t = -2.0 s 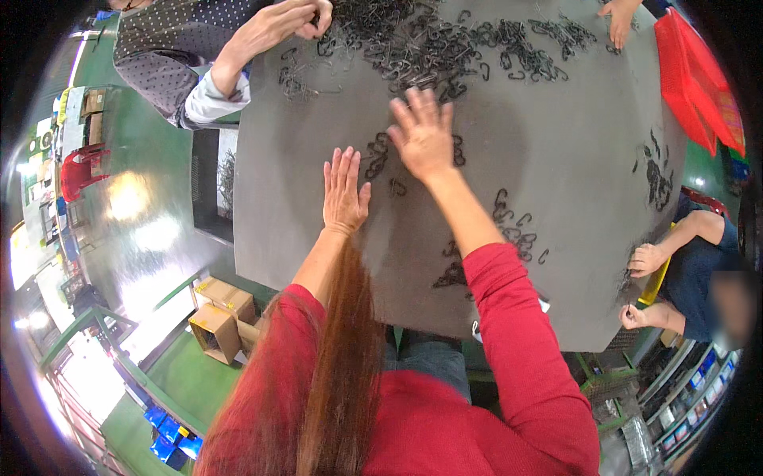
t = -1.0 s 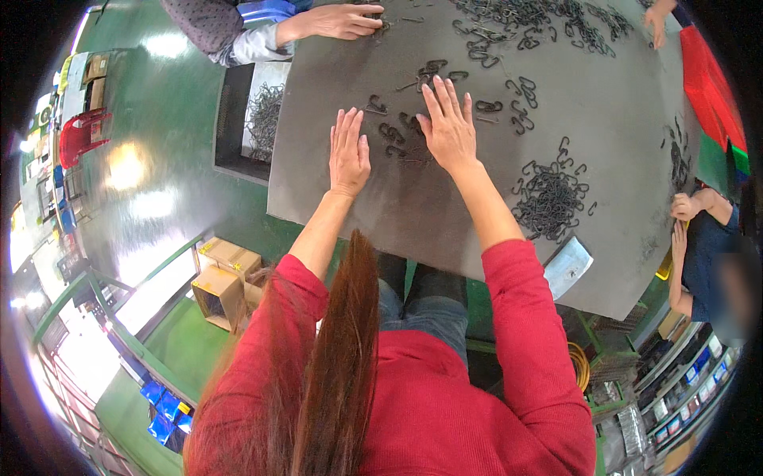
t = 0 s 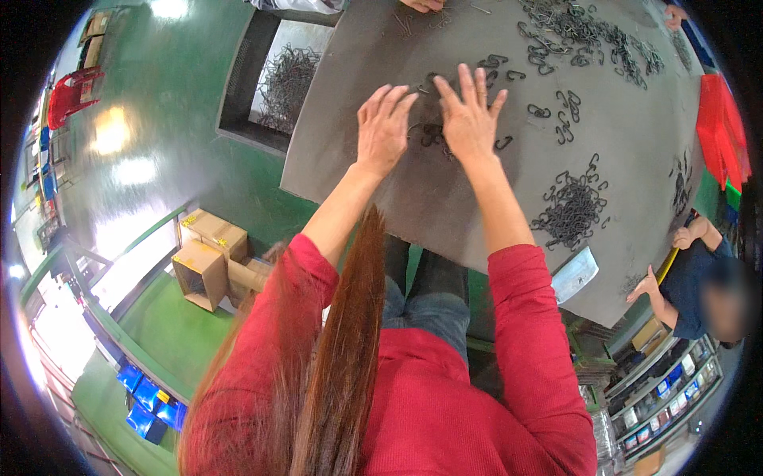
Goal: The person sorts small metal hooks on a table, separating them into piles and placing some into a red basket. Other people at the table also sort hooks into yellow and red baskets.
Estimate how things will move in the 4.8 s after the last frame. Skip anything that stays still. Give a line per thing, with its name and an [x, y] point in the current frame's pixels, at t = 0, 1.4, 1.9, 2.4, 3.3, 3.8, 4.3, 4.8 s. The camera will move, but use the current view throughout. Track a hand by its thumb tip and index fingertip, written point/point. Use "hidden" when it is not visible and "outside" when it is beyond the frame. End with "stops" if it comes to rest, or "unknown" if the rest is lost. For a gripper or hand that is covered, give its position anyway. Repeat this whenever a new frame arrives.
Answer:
pile of black metal hooks: [572, 209] [572, 209] [572, 209] [572, 209] [572, 209] [572, 209] [572, 209] [592, 210]
small bunch of black hooks: [451, 121] [465, 120] [465, 120] [465, 120] [510, 126] [514, 153] [540, 161] hidden
left hand: [406, 118]/[414, 95] [421, 198]/[418, 161] [406, 176]/[405, 144] [306, 82]/[291, 56] [502, 136]/[511, 104] [505, 168]/[514, 125] [531, 195]/[557, 143] [568, 195]/[587, 158]
right hand: [445, 101]/[439, 80] [464, 192]/[479, 163] [508, 204]/[526, 181] [513, 186]/[529, 163] [509, 138]/[518, 108] [529, 174]/[542, 146] [592, 234]/[609, 231] [608, 250]/[619, 251]

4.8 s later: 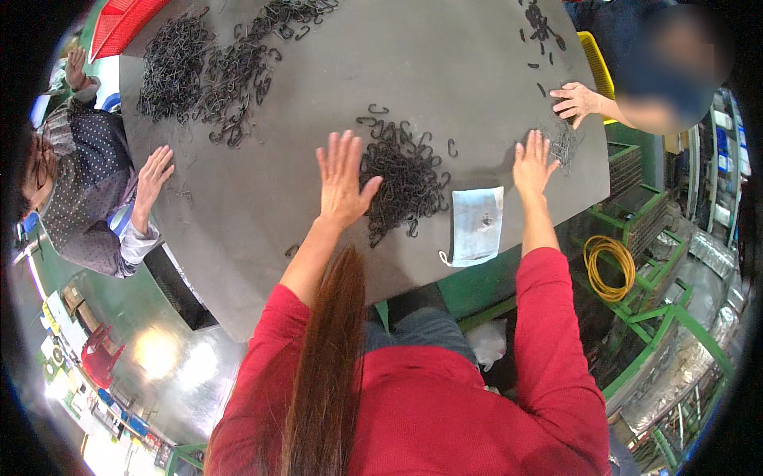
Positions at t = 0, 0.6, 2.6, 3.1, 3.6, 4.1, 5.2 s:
tangled bunch of mixed hooks: hidden hidden [259, 205] [260, 228] [259, 235] [254, 228] [266, 221]
left hand: [382, 180]/[356, 138] [412, 198]/[400, 159] [251, 228]/[226, 220] [237, 238]/[232, 234] [251, 241]/[255, 244] [245, 165]/[226, 148] [257, 228]/[246, 209]
right hand: [518, 145]/[533, 132] [391, 123]/[389, 96] [263, 173]/[246, 158] [253, 191]/[245, 190] [250, 125]/[253, 119] [292, 192]/[277, 168] [287, 198]/[282, 195]

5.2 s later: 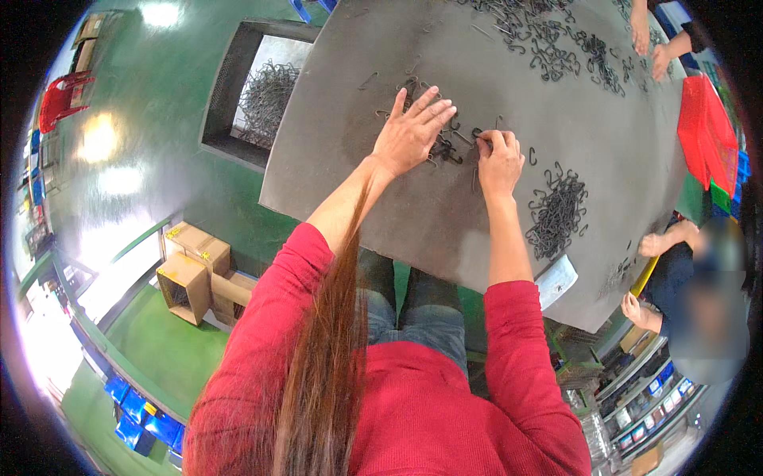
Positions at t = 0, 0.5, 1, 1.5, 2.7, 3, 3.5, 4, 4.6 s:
tangled bunch of mixed hooks: [423, 129] [394, 125] [369, 133] [369, 133] [369, 133] [369, 133] [370, 128] [368, 129] [368, 136]
left hand: [436, 130]/[454, 109] [401, 149]/[416, 123] [447, 140]/[464, 112] [459, 165]/[466, 127] [435, 131]/[442, 106] [443, 135]/[444, 126] [396, 118]/[400, 96] [409, 116]/[428, 94] [343, 121]/[341, 108]
right hand: [479, 140]/[482, 135] [472, 163]/[478, 142] [514, 171]/[535, 155] [440, 226]/[453, 196] [488, 147]/[497, 129] [476, 123]/[481, 118] [461, 120]/[474, 105] [460, 146]/[471, 119] [404, 121]/[408, 112]

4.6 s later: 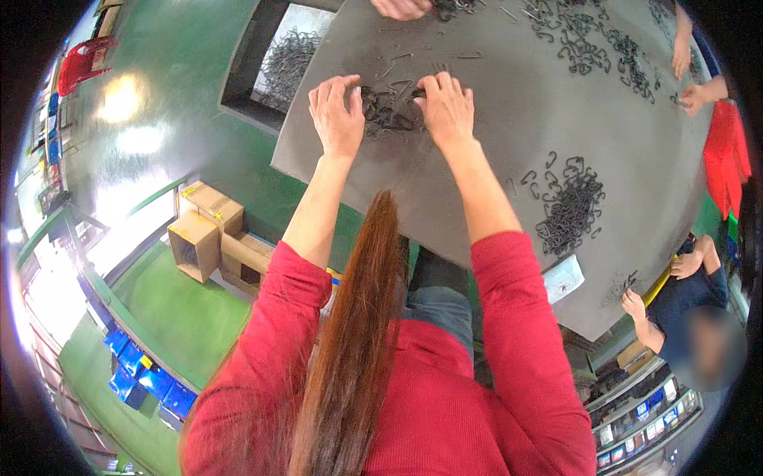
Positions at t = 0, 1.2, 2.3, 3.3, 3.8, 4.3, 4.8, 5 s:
tangled bunch of mixed hooks: [384, 109] [384, 113] [397, 112] [397, 112] [397, 112] [389, 109] [401, 109] [390, 95]
left hand: [358, 92]/[356, 78] [368, 94]/[354, 89] [337, 77]/[327, 71] [417, 146]/[415, 148] [405, 126]/[402, 120] [362, 103]/[354, 101] [497, 129]/[504, 98] [478, 57]/[470, 27]
right hand: [420, 96]/[425, 88] [389, 115]/[396, 103] [356, 76]/[364, 70] [444, 143]/[454, 141] [446, 149]/[451, 146] [412, 122]/[419, 108] [536, 188]/[541, 183] [525, 190]/[528, 183]

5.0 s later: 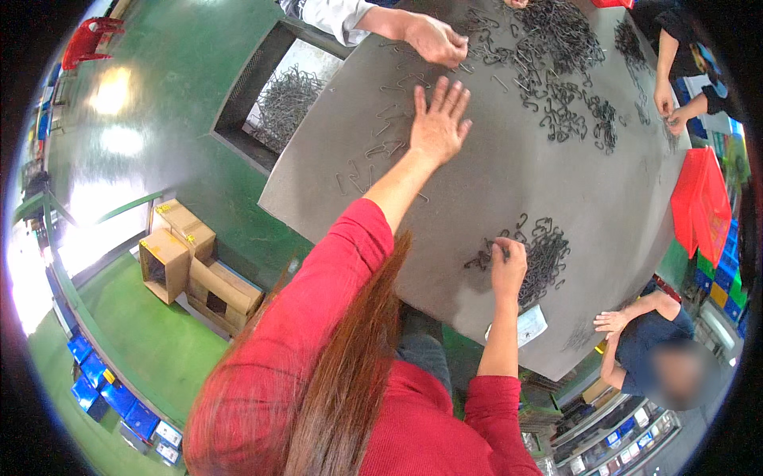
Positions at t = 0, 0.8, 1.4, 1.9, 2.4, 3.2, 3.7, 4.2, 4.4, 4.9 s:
red plastic basket: [700, 208] [700, 208] [700, 208] [700, 208] [700, 208] [700, 208] [700, 208] [544, 327] [542, 334] [491, 413]
tangled bunch of mixed hooks: [381, 149] [341, 117] [315, 108] hidden hidden hidden hidden hidden hidden hidden
small cluster of dark hooks: hidden hidden hidden [613, 125] [608, 124] [508, 161] [464, 178] stops
left hand: [468, 122]/[466, 91] [411, 167]/[425, 142] [357, 163]/[367, 133] [349, 126]/[356, 94] [485, 145]/[491, 114] [472, 153]/[490, 135] [394, 177]/[408, 149] [465, 266]/[493, 253] [480, 304]/[502, 291] [502, 317]/[503, 299]
right hand: [496, 248]/[500, 242] [481, 240]/[483, 232] [452, 240]/[454, 231] [509, 237]/[516, 231] [604, 133]/[617, 131] [482, 161]/[496, 139] [507, 288]/[539, 277] [505, 375]/[502, 371] [500, 387]/[502, 381] [455, 456]/[459, 452]

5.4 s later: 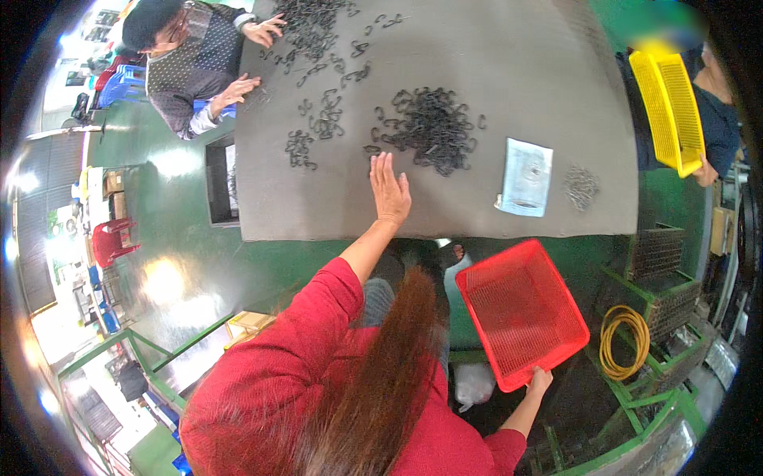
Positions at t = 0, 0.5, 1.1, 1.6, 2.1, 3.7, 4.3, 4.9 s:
red plastic basket: [522, 313] [448, 291] [449, 295] [438, 293] [448, 283] [435, 271] stops
pile of black metal hooks: [432, 127] [432, 127] [432, 127] [432, 127] [438, 134] [425, 165] [428, 144] [428, 261]
left hand: [405, 176]/[390, 154] [360, 154]/[357, 144] [370, 153]/[368, 148] [312, 172]/[309, 160] [459, 93]/[468, 78] [416, 188]/[424, 163] [409, 108]/[411, 88] [445, 249]/[466, 242]
right hand: [533, 367]/[539, 359] [452, 338]/[460, 332] [452, 339]/[461, 333] [446, 336]/[454, 330] [448, 312]/[455, 307] [443, 294]/[449, 286] [445, 297]/[450, 290] [442, 299]/[449, 293]

